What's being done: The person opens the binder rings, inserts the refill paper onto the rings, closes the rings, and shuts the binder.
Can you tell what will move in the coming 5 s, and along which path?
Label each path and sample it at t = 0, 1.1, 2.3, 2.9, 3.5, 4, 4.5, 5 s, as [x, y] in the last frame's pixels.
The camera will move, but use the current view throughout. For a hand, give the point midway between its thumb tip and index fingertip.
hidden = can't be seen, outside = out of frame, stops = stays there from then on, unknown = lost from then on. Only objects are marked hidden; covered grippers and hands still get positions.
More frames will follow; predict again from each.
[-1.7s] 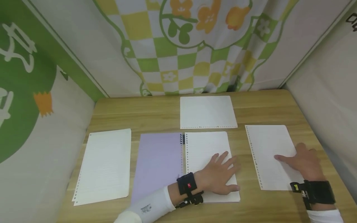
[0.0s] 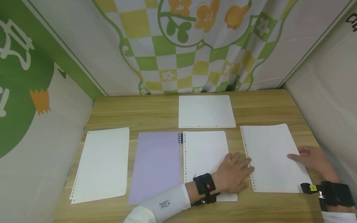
white punched refill sheet: [271, 158] [278, 152] [217, 165] [209, 164] stops
left hand: [245, 175] [241, 160] [187, 154] [180, 150] [181, 149] [182, 154] [183, 173] unknown
right hand: [286, 151] [290, 147] [230, 156] [221, 156] stops

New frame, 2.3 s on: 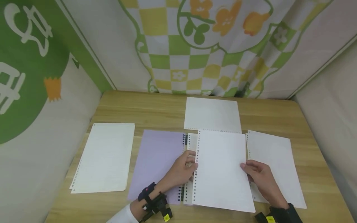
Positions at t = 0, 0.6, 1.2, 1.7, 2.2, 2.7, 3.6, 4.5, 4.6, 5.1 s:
white punched refill sheet: [222, 170] [214, 169] [212, 168] stops
left hand: [192, 156] [185, 151] [186, 150] [187, 156] [186, 175] unknown
right hand: [235, 162] [225, 161] [224, 161] [224, 161] [223, 161] [224, 160] [224, 162] [248, 157] [256, 157] [282, 164]

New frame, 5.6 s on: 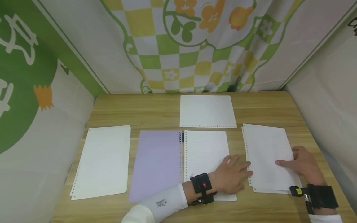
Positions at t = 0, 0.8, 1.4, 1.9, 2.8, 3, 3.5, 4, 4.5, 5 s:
white punched refill sheet: [271, 158] [270, 155] [243, 156] [217, 164] [209, 164] stops
left hand: [242, 177] [235, 160] [211, 145] [189, 149] [183, 152] [183, 151] [183, 155] [183, 174] [184, 176] [183, 178]
right hand: [279, 155] [273, 158] [249, 158] [229, 156] [221, 157] stops

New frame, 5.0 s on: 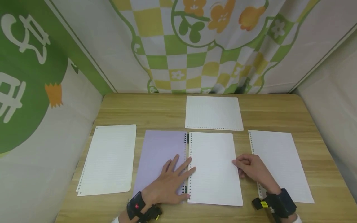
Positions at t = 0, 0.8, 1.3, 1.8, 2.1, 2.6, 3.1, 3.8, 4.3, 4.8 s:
white punched refill sheet: [279, 165] [279, 165] [279, 165] [279, 165] [279, 165] [281, 171] [281, 168] [253, 167] [225, 167] [214, 167]
left hand: [187, 180] [189, 180] [201, 171] [240, 177] [249, 184] [247, 183] [243, 161] [225, 153] [200, 155] [186, 159]
right hand: [226, 161] [227, 162] [240, 156] [281, 158] [283, 160] [288, 159] [286, 160] [261, 157] [238, 159] [227, 161]

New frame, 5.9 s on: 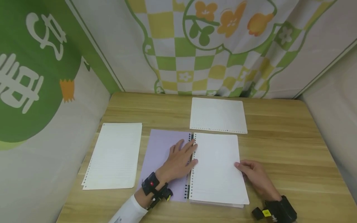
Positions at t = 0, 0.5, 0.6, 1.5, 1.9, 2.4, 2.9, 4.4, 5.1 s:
white punched refill sheet: [218, 115] [218, 115] [218, 115] [218, 115] [218, 115] [218, 115] [220, 116] [262, 140] [264, 150]
left hand: [192, 151] [191, 150] [191, 151] [191, 175] [192, 179] [191, 181] [202, 154] [239, 148] [243, 156]
right hand: [228, 163] [228, 162] [228, 163] [229, 163] [232, 162] [232, 139] [233, 132] [253, 143] [254, 150]

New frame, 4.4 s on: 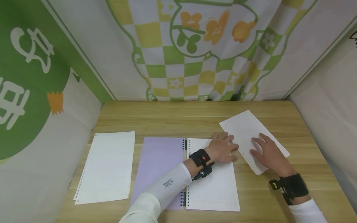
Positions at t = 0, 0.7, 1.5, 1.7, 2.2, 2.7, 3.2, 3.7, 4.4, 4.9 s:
white punched refill sheet: [254, 141] [256, 152] [263, 161] [263, 161] [264, 161] [265, 161] [267, 155] [253, 159] [230, 164] [220, 167]
left hand: [232, 150] [236, 159] [240, 178] [240, 178] [240, 177] [241, 176] [238, 153] [223, 148] [202, 153] [187, 156]
right hand: [245, 145] [247, 152] [262, 156] [271, 152] [276, 156] [280, 156] [276, 155] [263, 158] [241, 157] [230, 160]

